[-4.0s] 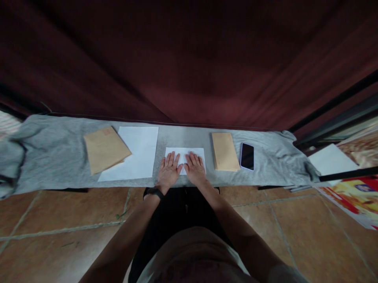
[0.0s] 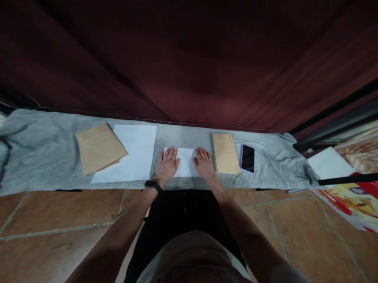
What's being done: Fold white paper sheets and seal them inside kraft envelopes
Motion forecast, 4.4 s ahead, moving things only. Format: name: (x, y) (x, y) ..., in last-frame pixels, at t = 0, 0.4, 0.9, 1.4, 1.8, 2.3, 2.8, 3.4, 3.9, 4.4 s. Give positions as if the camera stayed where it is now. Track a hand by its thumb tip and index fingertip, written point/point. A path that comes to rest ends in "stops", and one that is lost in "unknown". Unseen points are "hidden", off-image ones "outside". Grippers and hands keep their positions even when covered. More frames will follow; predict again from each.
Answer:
folded white paper sheet: (184, 162) (185, 162) (190, 154) (190, 156) (187, 162) stops
left hand: (178, 160)/(177, 150) (178, 156)/(177, 147) (179, 150)/(182, 140) (173, 152)/(181, 150) (168, 159)/(178, 155) (184, 166)/(188, 161) (187, 169)/(194, 162) (195, 162)/(200, 155) (195, 167)/(200, 160) (190, 188)/(194, 174)
right hand: (195, 159)/(195, 151) (197, 155)/(197, 150) (198, 143)/(196, 142) (188, 174)/(181, 170) (179, 182)/(175, 179) (176, 185)/(171, 179) (196, 186)/(192, 177) stops

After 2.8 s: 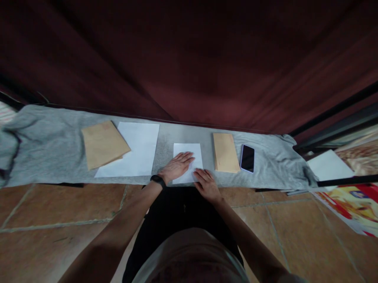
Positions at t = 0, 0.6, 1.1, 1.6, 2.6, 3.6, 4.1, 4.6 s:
left hand: (187, 166)/(195, 160) (196, 160)/(200, 153) (195, 165)/(200, 158) (190, 185)/(195, 171) (175, 178)/(181, 175) (171, 182)/(181, 174) (171, 182)/(182, 173) (168, 180)/(182, 173)
right hand: (195, 183)/(192, 175) (196, 183)/(192, 174) (195, 183)/(192, 174) (197, 182)/(192, 174) (202, 178)/(195, 174) (187, 167)/(184, 159) (190, 153)/(189, 145) (193, 176)/(191, 166)

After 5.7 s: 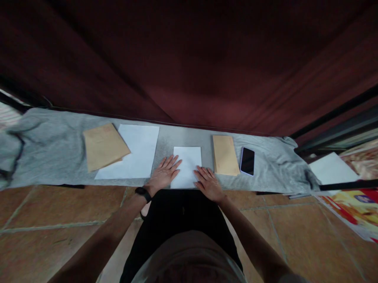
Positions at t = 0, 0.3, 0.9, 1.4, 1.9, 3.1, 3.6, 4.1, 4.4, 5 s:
folded white paper sheet: (187, 167) (187, 167) (186, 167) (187, 163) (187, 160) stops
left hand: (178, 172)/(181, 161) (177, 191)/(182, 174) (174, 185)/(182, 177) (176, 182)/(181, 176) (174, 168)/(175, 172) (176, 160)/(174, 162) (176, 158)/(173, 160) (176, 155)/(173, 157) stops
right hand: (196, 184)/(194, 172) (198, 190)/(193, 175) (202, 181)/(194, 175) (200, 174)/(197, 174) (200, 166)/(199, 169) (201, 163)/(202, 156) (199, 161)/(197, 156) (199, 158)/(197, 153) stops

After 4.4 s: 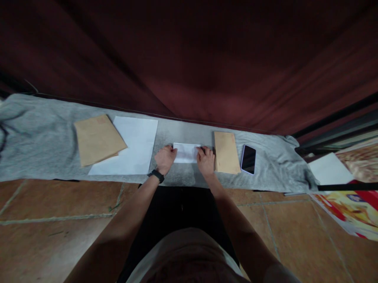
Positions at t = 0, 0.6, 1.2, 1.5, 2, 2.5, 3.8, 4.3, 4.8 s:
left hand: (176, 150)/(173, 152) (176, 149)/(172, 151) (176, 149)/(172, 151) (176, 149)/(172, 150) (176, 148)/(172, 150) (195, 157)/(195, 148) (180, 159)/(177, 147) (180, 158)/(177, 147) (198, 160)/(197, 149)
right hand: (199, 154)/(197, 149) (199, 154)/(197, 147) (198, 154)/(197, 147) (187, 155)/(188, 147) (185, 157)/(189, 148) (186, 160)/(188, 148) (187, 156)/(190, 146) (191, 156)/(194, 147) (195, 159)/(195, 148)

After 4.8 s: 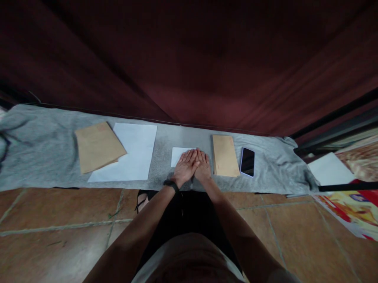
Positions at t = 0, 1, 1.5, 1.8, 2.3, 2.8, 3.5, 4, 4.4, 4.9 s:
folded white paper sheet: (185, 158) (185, 158) (186, 158) (186, 157) (195, 147) (189, 160) stops
left hand: (198, 163)/(197, 152) (177, 162)/(171, 151) (175, 160)/(172, 154) (176, 159)/(175, 156) (181, 155)/(180, 154) (174, 163)/(173, 150) (179, 162)/(177, 151) (192, 166)/(188, 155) (186, 167)/(183, 155) (187, 166)/(183, 155)
right hand: (194, 163)/(194, 152) (195, 162)/(201, 153) (195, 163)/(201, 153) (194, 164)/(199, 154) (199, 153)/(194, 152) (190, 171)/(186, 173) (190, 166)/(190, 157) (190, 167)/(189, 157) (190, 167)/(191, 156) (195, 166)/(198, 155)

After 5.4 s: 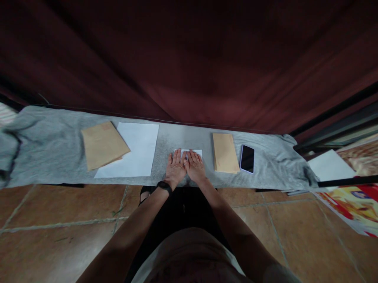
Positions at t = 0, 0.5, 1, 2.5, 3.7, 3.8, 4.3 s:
left hand: (185, 163)/(185, 153) (186, 163)/(180, 152) (181, 163)/(176, 153) (186, 163)/(185, 152) (178, 164)/(175, 153) (177, 165)/(174, 154) (181, 168)/(180, 155)
right hand: (185, 162)/(186, 153) (191, 162)/(192, 152) (195, 162)/(198, 153) (189, 163)/(189, 154) (196, 162)/(198, 153) stops

